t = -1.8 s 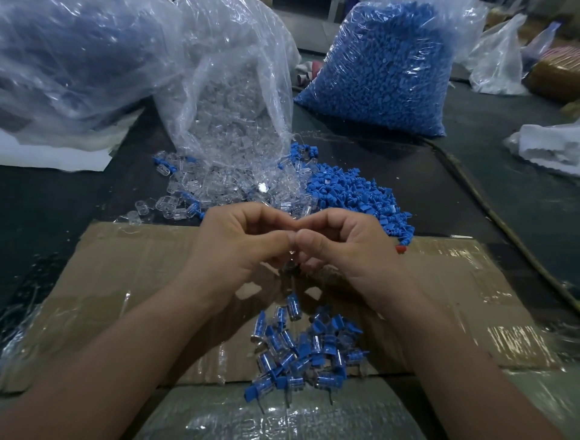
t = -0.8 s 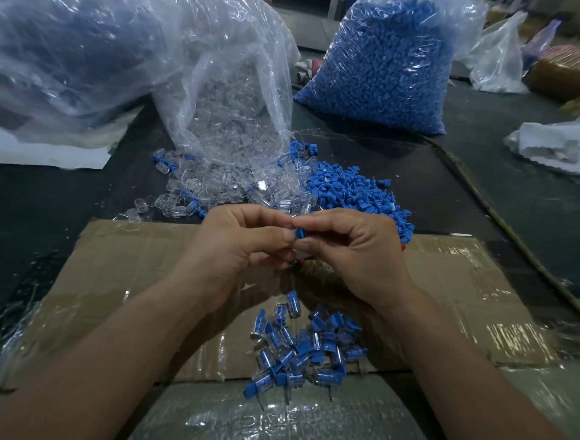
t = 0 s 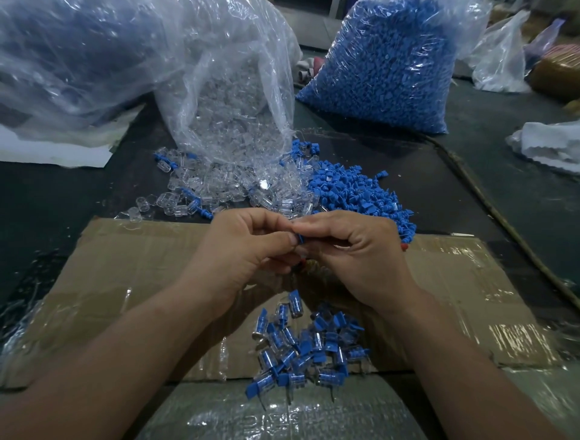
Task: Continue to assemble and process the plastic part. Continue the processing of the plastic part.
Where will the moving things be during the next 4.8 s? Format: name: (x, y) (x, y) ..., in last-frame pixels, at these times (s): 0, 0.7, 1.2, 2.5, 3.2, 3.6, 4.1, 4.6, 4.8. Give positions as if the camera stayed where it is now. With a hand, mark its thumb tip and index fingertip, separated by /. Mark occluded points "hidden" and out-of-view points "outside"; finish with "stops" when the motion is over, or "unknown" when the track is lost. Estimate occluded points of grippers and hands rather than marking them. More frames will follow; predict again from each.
pliers with taped handle: (304, 265) (316, 260) (317, 245) (316, 227) (314, 227) (327, 224) (320, 241) (311, 258) (306, 259)
blue and clear plastic part: (299, 239) (281, 215) (277, 212) (275, 210) (271, 211) (271, 206) (333, 293) hidden hidden
left hand: (301, 247)/(305, 239) (280, 223)/(278, 217) (274, 221)/(273, 214) (275, 216)/(278, 211) (270, 214)/(273, 212) (270, 214)/(267, 206) (330, 296)/(334, 289) (247, 206)/(253, 199) (227, 209)/(226, 188)
right hand: (296, 245)/(292, 210) (335, 302)/(324, 236) (336, 254)/(331, 244) (318, 250)/(323, 239) (315, 250)/(325, 243) (335, 243)/(330, 225) (312, 268)/(322, 237) (304, 300)/(311, 237) (306, 290)/(309, 237)

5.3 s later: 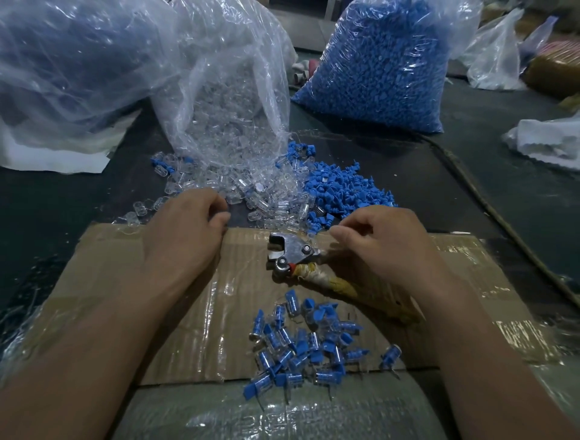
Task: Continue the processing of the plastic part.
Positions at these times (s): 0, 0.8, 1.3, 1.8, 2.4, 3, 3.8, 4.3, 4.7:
clear plastic shell: hidden (267, 212) (271, 217) (282, 225) (284, 230) hidden hidden hidden hidden
blue plastic insert: hidden hidden hidden (293, 226) (293, 228) (290, 230) (293, 227) (292, 234) (277, 218)
left hand: (225, 205)/(226, 203) (264, 221)/(271, 207) (266, 220)/(272, 213) (278, 230)/(288, 218) (288, 237)/(297, 229) (289, 238)/(289, 230) (289, 242)/(291, 231) (287, 245)/(287, 237) (275, 226)/(273, 220)
right hand: (324, 225)/(330, 230) (325, 221)/(323, 214) (330, 213)/(332, 215) (289, 234)/(292, 228) (283, 239)/(286, 215) (282, 244)/(280, 218) (292, 231)/(286, 210) (292, 234)/(284, 214) (315, 246)/(319, 223)

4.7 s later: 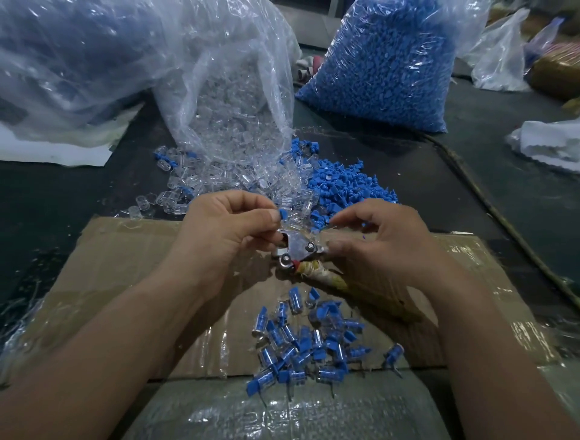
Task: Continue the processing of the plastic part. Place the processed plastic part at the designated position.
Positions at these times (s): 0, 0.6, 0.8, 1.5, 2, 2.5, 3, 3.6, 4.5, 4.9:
pliers with taped handle: (315, 267) (315, 257) (317, 249) (318, 220) (317, 224) (312, 224) (324, 223) (312, 243) (319, 264) (319, 264)
blue plastic insert: (283, 214) (280, 212) (276, 210) (275, 203) (274, 204) (271, 201) (262, 190) (324, 304) hidden hidden
left hand: (281, 223)/(279, 217) (276, 222)/(274, 214) (271, 222)/(272, 214) (271, 210)/(272, 205) (274, 209)/(275, 206) (269, 210)/(274, 207) (259, 197)/(261, 193) (324, 303)/(327, 299) (228, 205)/(225, 203) (256, 195)/(266, 188)
right hand: (320, 244)/(324, 220) (328, 282)/(321, 240) (331, 258)/(330, 248) (311, 239)/(326, 224) (309, 241)/(322, 235) (306, 243)/(317, 235) (318, 241)/(330, 228) (302, 274)/(316, 236) (330, 216)/(335, 222) (336, 215)/(329, 207)

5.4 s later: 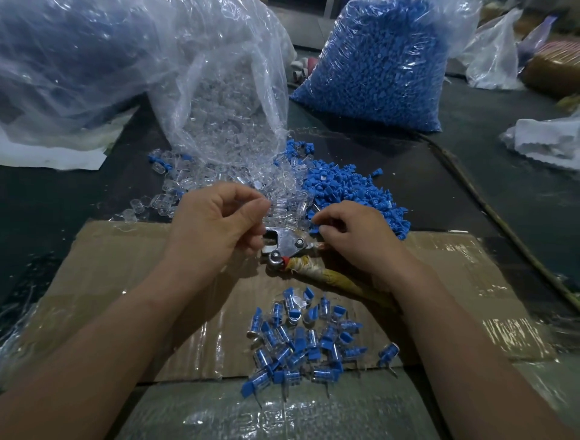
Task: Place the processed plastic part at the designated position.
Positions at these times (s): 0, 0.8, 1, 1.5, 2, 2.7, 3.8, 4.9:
clear plastic shell: (269, 201) (280, 217) (281, 218) (281, 221) (276, 218) (277, 218) (285, 225) (288, 230)
blue plastic insert: hidden hidden (328, 205) (306, 282) (301, 283) (301, 277) (292, 222) (296, 229)
left hand: (268, 205)/(270, 205) (274, 220)/(278, 221) (274, 222)/(279, 217) (278, 225)/(283, 217) (274, 222)/(281, 215) (276, 222)/(281, 214) (291, 231)/(289, 220) (284, 235)/(290, 228)
right hand: (315, 221)/(305, 215) (335, 200)/(320, 186) (324, 208)/(318, 202) (305, 221)/(296, 216) (303, 289)/(289, 279) (295, 279)/(287, 274) (288, 223)/(288, 215) (291, 238)/(291, 201)

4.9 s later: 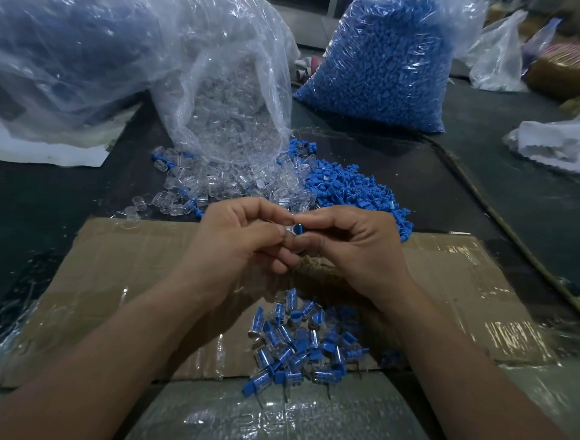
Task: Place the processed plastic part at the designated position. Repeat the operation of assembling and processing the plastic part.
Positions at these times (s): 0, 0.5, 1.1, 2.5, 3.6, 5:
pliers with taped handle: (310, 265) (310, 265) (310, 265) (309, 250) (312, 225) (316, 238)
blue plastic insert: (298, 229) (295, 236) (294, 236) (269, 211) (270, 204) (311, 261)
left hand: (287, 234)/(293, 228) (293, 245)/(292, 236) (296, 251)/(296, 238) (267, 218)/(266, 210) (266, 213)/(270, 206) (309, 262)/(316, 255)
right hand: (293, 238)/(294, 201) (290, 245)/(288, 211) (294, 240)/(288, 219) (314, 265)/(316, 246) (316, 248)/(317, 228) (298, 260)/(308, 224)

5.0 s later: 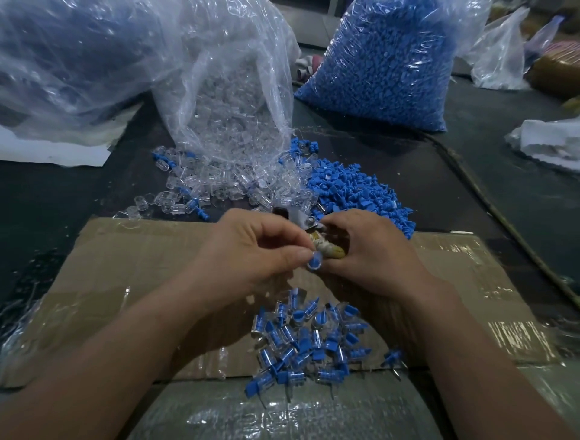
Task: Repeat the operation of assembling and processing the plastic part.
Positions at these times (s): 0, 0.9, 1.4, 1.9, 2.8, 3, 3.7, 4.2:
pliers with taped handle: (319, 238) (293, 251) (311, 262) stops
clear plastic shell: hidden hidden hidden (256, 194) (267, 194) (275, 203) (286, 219) (288, 221)
left hand: (313, 262)/(319, 255) (235, 204)/(247, 185) (254, 217)/(261, 203) (254, 199)/(265, 185) (260, 208)/(269, 188) (272, 213)/(279, 198) (284, 231)/(289, 216) (288, 233)/(302, 221)
right hand: (301, 260)/(310, 223) (300, 262)/(297, 228) (325, 214)/(336, 223) (338, 213)/(333, 209) (330, 205)/(332, 210) (318, 205)/(322, 209) (293, 226)/(299, 209) (298, 232)/(293, 204)

